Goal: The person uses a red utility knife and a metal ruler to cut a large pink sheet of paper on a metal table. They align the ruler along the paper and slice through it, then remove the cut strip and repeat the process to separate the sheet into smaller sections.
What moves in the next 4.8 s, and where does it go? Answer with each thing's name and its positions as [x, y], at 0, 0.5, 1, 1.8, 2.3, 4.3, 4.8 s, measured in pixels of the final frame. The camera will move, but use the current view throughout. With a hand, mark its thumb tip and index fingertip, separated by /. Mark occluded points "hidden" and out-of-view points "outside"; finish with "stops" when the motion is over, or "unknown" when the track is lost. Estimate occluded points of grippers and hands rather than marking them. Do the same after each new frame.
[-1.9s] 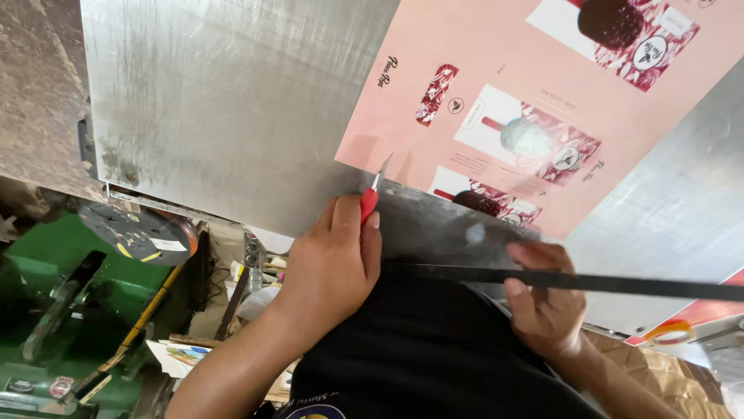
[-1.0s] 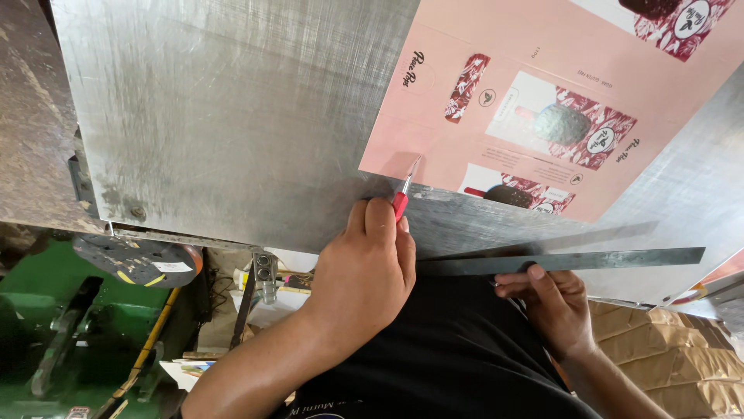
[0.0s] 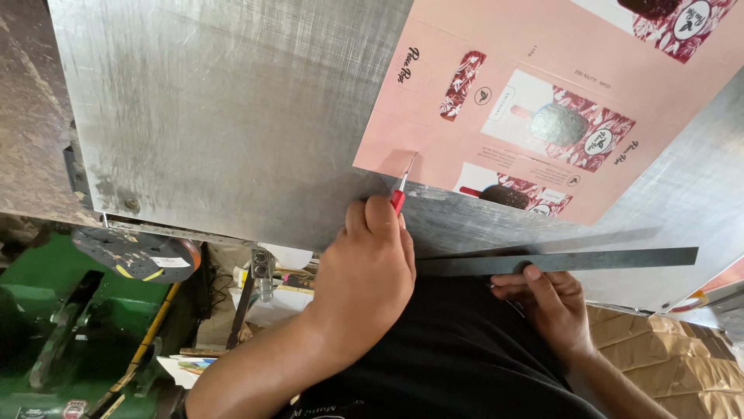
red utility knife: [399, 197] [363, 138] outside outside outside [272, 175] [269, 167]
long metal ruler: [553, 262] [528, 258] [622, 234] [638, 147] [639, 146] outside outside
left hand: [396, 219]/[382, 228] [410, 179]/[348, 164] outside/[439, 8] outside outside [319, 182]/[287, 171] [322, 178]/[288, 162]
right hand: [529, 268]/[509, 287] [528, 264]/[518, 283] [653, 243]/[696, 238] [621, 166]/[609, 149] [624, 166]/[619, 146] unknown

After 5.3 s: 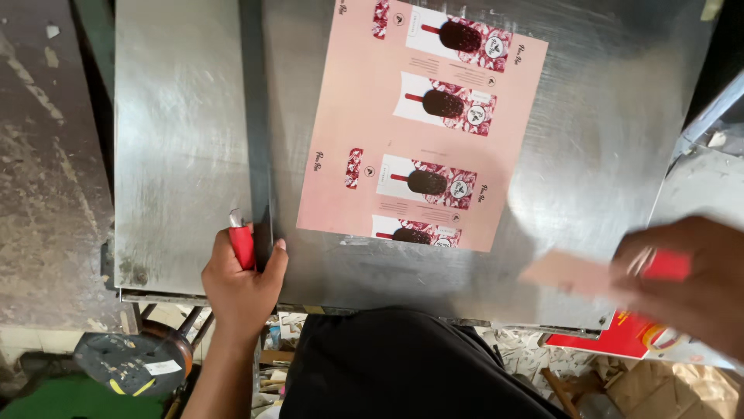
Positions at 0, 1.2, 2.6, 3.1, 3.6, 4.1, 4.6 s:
red utility knife: [241, 242] [361, 249] [352, 278] [352, 276] [354, 273] stops
long metal ruler: [256, 122] [365, 120] [348, 144] stops
pink paper strip: [575, 275] [543, 314] stops
left hand: [277, 244]/[255, 240] [353, 251]/[339, 217] [347, 282]/[330, 247] stops
right hand: [603, 314]/[599, 329] [374, 70]/[379, 28] [365, 135]/[353, 15] [369, 141]/[355, 13] [367, 145]/[355, 14] stops

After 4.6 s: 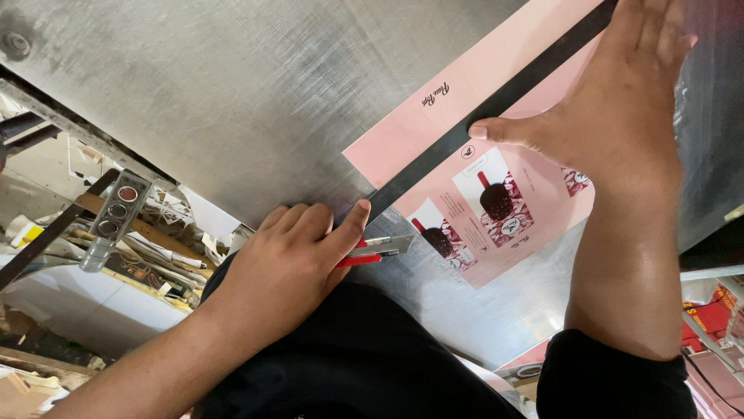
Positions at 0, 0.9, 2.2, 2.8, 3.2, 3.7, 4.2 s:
red utility knife: [367, 251] [573, 34] [498, 99] [326, 267] [343, 255] stops
long metal ruler: [477, 119] [557, 61] [525, 71] [465, 127] [484, 122] [491, 107] [488, 107]
left hand: [347, 253]/[364, 209] [548, 49]/[524, 57] [447, 148]/[463, 130] [333, 283]/[307, 257] [324, 257]/[331, 222] stops
right hand: [483, 134]/outside [502, 100]/outside [480, 116]/outside [466, 136]/outside [512, 91]/[641, 5] [508, 82]/outside [507, 81]/outside

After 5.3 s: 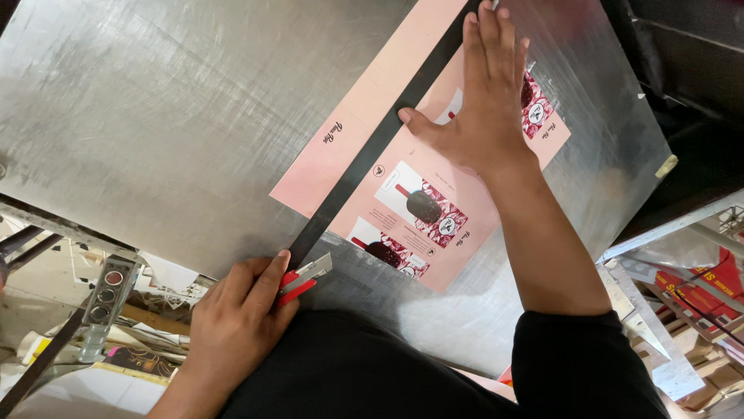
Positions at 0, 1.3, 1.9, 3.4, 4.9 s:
red utility knife: [298, 283] [301, 282] [302, 280] [463, 10] [190, 158]
long metal ruler: [385, 130] [371, 143] [368, 147] hidden [358, 155]
left hand: [287, 284]/[285, 254] [290, 288]/[281, 257] [292, 289]/[281, 257] [457, 29]/[456, 36] [265, 229]/[216, 206]
right hand: [405, 112]/[472, 18] [392, 136]/[465, 11] [387, 144]/[465, 13] [384, 125]/[460, 4] [421, 80]/[456, 45]

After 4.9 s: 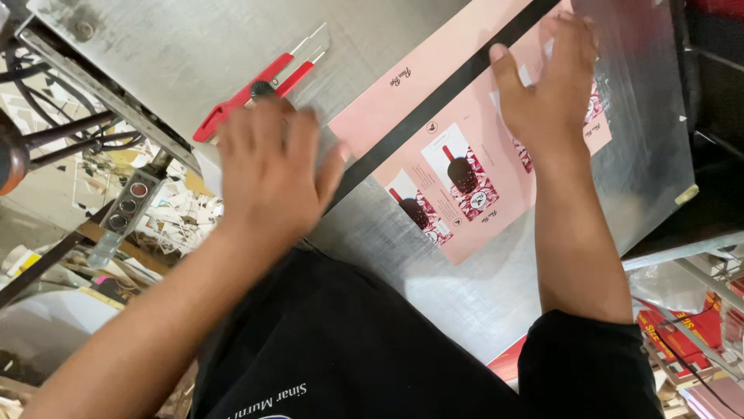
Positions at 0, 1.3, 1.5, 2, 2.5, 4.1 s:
long metal ruler: [430, 107] [430, 130] [437, 133] [367, 189] [348, 168] [371, 145]
left hand: [338, 153]/[295, 123] [274, 227]/[293, 212] [285, 228]/[299, 219] [314, 219]/[326, 212] [320, 191]/[317, 196] [328, 179]/[340, 170]

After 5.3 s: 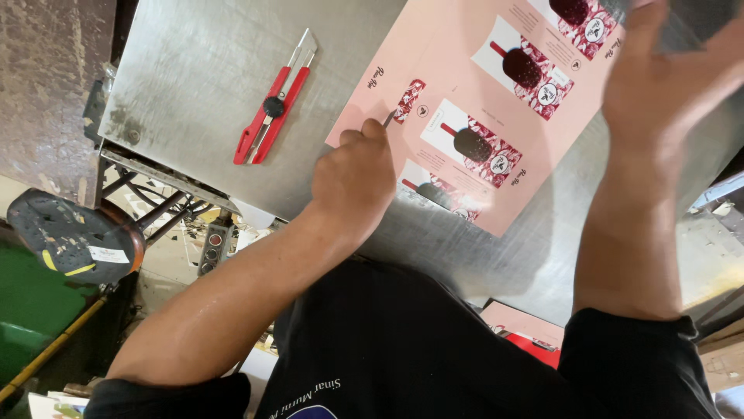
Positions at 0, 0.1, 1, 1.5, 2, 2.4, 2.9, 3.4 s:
long metal ruler: [388, 119] [391, 112] [417, 75] [374, 150] [391, 117] [410, 81] [381, 132] [419, 63]
left hand: [358, 163]/[366, 156] [360, 159]/[367, 151] [384, 116]/[388, 111] [344, 189]/[351, 181] [361, 161]/[368, 153] [383, 122]/[386, 111] [348, 172]/[359, 166] [389, 107]/[392, 98]
right hand: outside [539, 37]/[613, 3] [727, 66]/outside [416, 53]/[429, 32] outside/[740, 39] [611, 58]/[644, 38] [441, 38]/[458, 0] unknown

